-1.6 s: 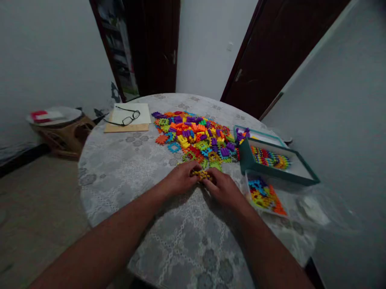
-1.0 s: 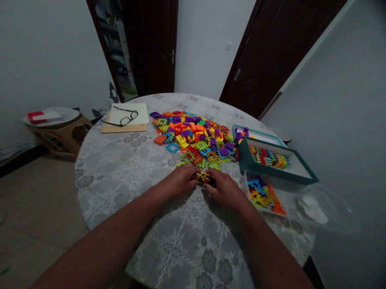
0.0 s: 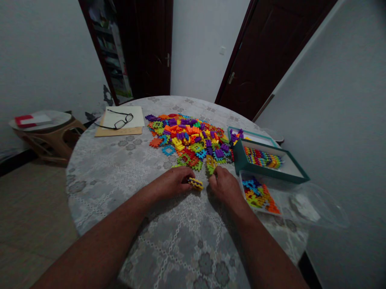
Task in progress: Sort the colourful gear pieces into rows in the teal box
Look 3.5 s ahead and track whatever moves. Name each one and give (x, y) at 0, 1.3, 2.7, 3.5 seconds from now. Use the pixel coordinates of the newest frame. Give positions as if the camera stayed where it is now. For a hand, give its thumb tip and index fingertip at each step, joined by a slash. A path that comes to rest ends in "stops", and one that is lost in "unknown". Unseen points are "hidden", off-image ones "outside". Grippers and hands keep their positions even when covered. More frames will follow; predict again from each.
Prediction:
right hand: (214, 176)/(213, 176) (210, 180)/(203, 178) (207, 173)/(204, 174) (195, 187)/(193, 176)

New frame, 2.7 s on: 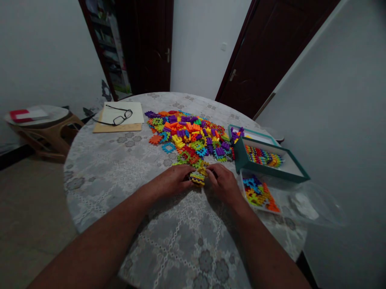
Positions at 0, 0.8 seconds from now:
right hand: (208, 171)/(205, 172) (195, 184)/(193, 174)

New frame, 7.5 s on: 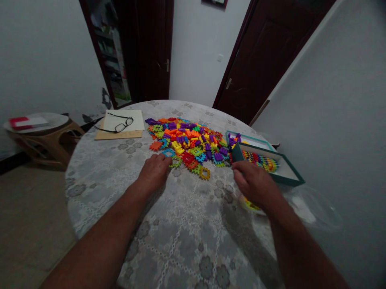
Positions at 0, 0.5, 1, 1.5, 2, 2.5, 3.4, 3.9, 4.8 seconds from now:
yellow square gear frame: (205, 173) (201, 170) (203, 179) (191, 180) (192, 181) (193, 182) (192, 183) (190, 183) (191, 179)
green square gear frame: (176, 163) (180, 166) (192, 173) hidden hidden hidden hidden hidden hidden
left hand: (164, 169)/(171, 166) (178, 172)/(177, 171) (189, 174)/(190, 177) (186, 184)/(194, 180) (180, 175)/(183, 174) (185, 182)/(191, 180) (183, 185)/(189, 184) (182, 186)/(187, 183) (186, 183)/(191, 174)
right hand: (234, 172)/(231, 171) (200, 178)/(199, 173) (207, 179)/(201, 171) (197, 178)/(188, 170) (193, 181)/(192, 175) (201, 180)/(201, 179) (199, 173)/(192, 173) (200, 182)/(199, 181) (201, 183)/(193, 173)

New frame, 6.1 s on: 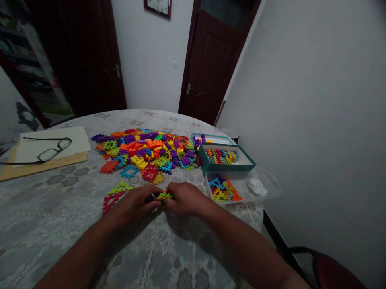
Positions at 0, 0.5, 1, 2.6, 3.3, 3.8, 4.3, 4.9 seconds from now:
yellow square gear frame: (163, 196) (233, 153) hidden hidden hidden hidden hidden hidden
left hand: (159, 202)/(163, 197) (161, 199)/(162, 195) (160, 200)/(162, 196) (147, 186)/(151, 185) (133, 181)/(136, 171) (128, 155)/(118, 148) unknown
right hand: (166, 201)/(169, 196) (232, 153)/(234, 153) unknown

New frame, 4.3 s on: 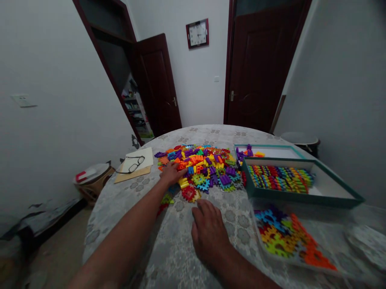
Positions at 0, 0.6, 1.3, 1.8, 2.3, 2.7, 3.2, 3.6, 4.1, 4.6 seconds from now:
red ridged block: hidden hidden hidden hidden hidden (212, 198) (207, 200) (207, 200) (212, 197) (203, 206)
yellow ridged block: hidden (183, 219) (189, 239) stops
right hand: (196, 222)/(192, 211) (205, 219)/(200, 203) (209, 213)/(208, 198) (208, 211)/(205, 202) (216, 202)/(213, 198) (216, 199)/(215, 198) (211, 203)/(211, 201) (211, 203)/(212, 202) (216, 201)/(217, 199) (206, 211)/(207, 207)

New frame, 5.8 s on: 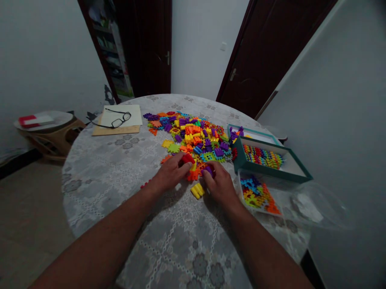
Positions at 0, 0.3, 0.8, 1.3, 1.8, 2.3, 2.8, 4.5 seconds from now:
red ridged block: (188, 159) (188, 159) (188, 159) (188, 160) (186, 157) (187, 158) (197, 166) hidden
purple ridged block: (209, 170) (208, 171) (205, 171) (200, 172) (200, 173) (204, 168) (196, 175) hidden
left hand: (191, 164)/(190, 165) (191, 164)/(191, 166) (191, 165)/(190, 166) (190, 166)/(191, 166) (189, 162)/(190, 162) (191, 163)/(192, 165) (190, 179)/(199, 161) (190, 193)/(194, 190)
right hand: (205, 171)/(203, 166) (209, 167)/(205, 161) (208, 175)/(207, 158) unknown

